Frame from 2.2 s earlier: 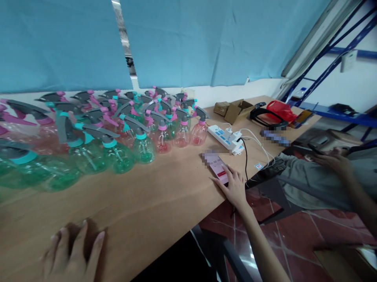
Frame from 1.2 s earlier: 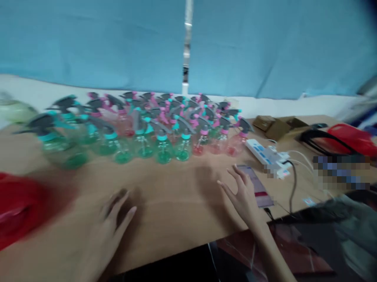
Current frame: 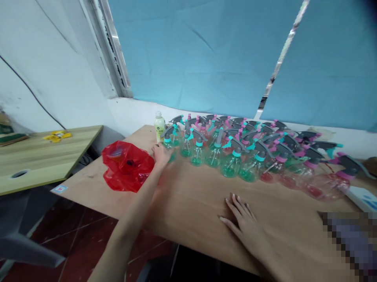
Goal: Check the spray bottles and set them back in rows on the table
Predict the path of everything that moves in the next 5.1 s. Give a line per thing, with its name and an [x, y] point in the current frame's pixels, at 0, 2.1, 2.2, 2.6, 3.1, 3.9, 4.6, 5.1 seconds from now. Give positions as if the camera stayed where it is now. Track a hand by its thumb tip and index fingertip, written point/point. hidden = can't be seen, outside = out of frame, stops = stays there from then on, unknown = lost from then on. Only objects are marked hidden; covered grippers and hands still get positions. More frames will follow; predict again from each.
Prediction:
green spray bottle with grey and teal trigger: [169, 146] [195, 183] [201, 189] [235, 200] [255, 194] [246, 185] stops
right hand: [224, 219]/[225, 201] [199, 201]/[196, 173] [208, 207]/[200, 178] [236, 208]/[231, 177] [247, 178]/[245, 172] [240, 172]/[236, 166] [239, 173]/[236, 164] [239, 174]/[237, 167]

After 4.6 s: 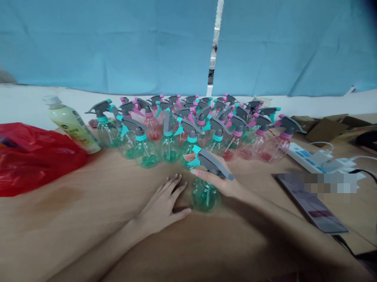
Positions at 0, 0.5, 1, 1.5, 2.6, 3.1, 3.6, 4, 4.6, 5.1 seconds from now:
right hand: [194, 173]/[189, 160] [193, 175]/[191, 164] [194, 170]/[191, 160] [195, 171]/[192, 159] [197, 171]/[191, 159] [197, 171]/[192, 163] [196, 170]/[192, 163] [197, 171]/[191, 161] [196, 171]/[191, 163] [196, 168]/[199, 170]

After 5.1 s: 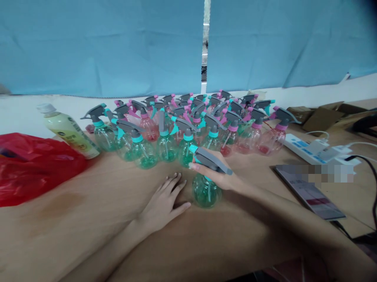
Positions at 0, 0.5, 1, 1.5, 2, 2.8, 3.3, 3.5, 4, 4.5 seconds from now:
green spray bottle with grey and teal trigger: [206, 182] [207, 181] [204, 183] [158, 191] [102, 183] [76, 166] [81, 163] stops
green spray bottle with grey and teal trigger: [124, 143] [124, 143] [124, 143] [124, 143] [124, 143] [124, 143] [125, 150] [125, 155] [120, 180] [158, 205]
green spray bottle with grey and teal trigger: [142, 149] [142, 149] [142, 149] [142, 149] [142, 149] [142, 149] [142, 154] [147, 157] [147, 157] [149, 155]
left hand: [189, 205]/[185, 181] [188, 204]/[185, 181] [189, 203]/[185, 179] [165, 212]/[150, 181] [101, 200]/[83, 179] [97, 166]/[94, 157] [130, 146]/[118, 139] [130, 153]/[117, 148] [127, 179]/[110, 173] [170, 207]/[155, 187]
right hand: [192, 166]/[195, 167] [193, 169]/[188, 159] [190, 170]/[185, 160] [119, 189]/[125, 174] [113, 174]/[123, 158] [129, 157]/[146, 139] [129, 159]/[147, 142] [133, 162]/[151, 146] [134, 165]/[151, 145] [155, 221]/[163, 170]

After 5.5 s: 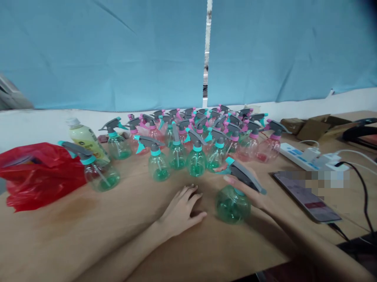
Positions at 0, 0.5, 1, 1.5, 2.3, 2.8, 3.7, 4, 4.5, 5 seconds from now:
green spray bottle with grey and teal trigger: [234, 197] [227, 195] [225, 197] [223, 196] [228, 198] stops
left hand: [205, 215]/[202, 195] [206, 213]/[204, 194] [205, 212]/[203, 193] [204, 210]/[200, 189] stops
right hand: [226, 178]/[222, 172] [220, 178]/[217, 172] [216, 180]/[213, 177] [215, 181]/[210, 171] [219, 183]/[215, 177] [220, 184]/[217, 180] [219, 186]/[213, 171] [219, 185]/[213, 174] [221, 180]/[217, 183] [220, 188]/[214, 170]

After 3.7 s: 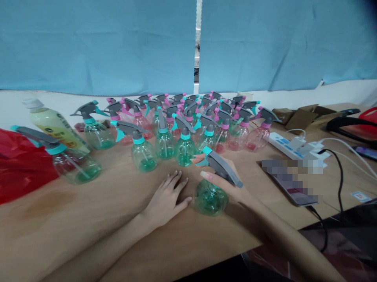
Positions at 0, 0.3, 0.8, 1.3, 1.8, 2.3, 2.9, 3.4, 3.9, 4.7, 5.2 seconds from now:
right hand: [202, 177]/[196, 161] [202, 175]/[196, 163] [204, 170]/[200, 173] [203, 178]/[197, 160] [203, 178]/[197, 161] [205, 178]/[197, 166] [202, 173]/[200, 173] [196, 176]/[191, 167] [197, 176]/[192, 167] [197, 176]/[194, 168] [195, 176]/[190, 165]

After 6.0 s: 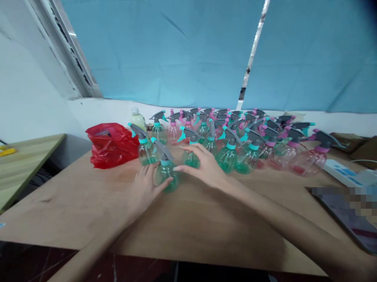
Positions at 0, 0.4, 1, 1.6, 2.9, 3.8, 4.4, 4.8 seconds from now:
green spray bottle with grey and teal trigger: [166, 172] [166, 155] [165, 148] stops
green spray bottle with grey and teal trigger: [192, 153] [192, 153] [191, 152] [202, 174] [249, 186] [236, 181] [234, 180] [233, 180]
left hand: [171, 177]/[162, 165] [167, 158]/[159, 148] [166, 148]/[158, 142] [207, 194]/[194, 166] [226, 203]/[221, 182] [221, 200]/[217, 182] [220, 199]/[214, 180] [220, 198]/[214, 181]
right hand: [177, 169]/[180, 149] [195, 140]/[197, 131] [186, 135]/[192, 135] [199, 155]/[207, 159] [248, 166]/[245, 163] [233, 163]/[229, 160] [230, 164]/[226, 157] [230, 163]/[225, 156]

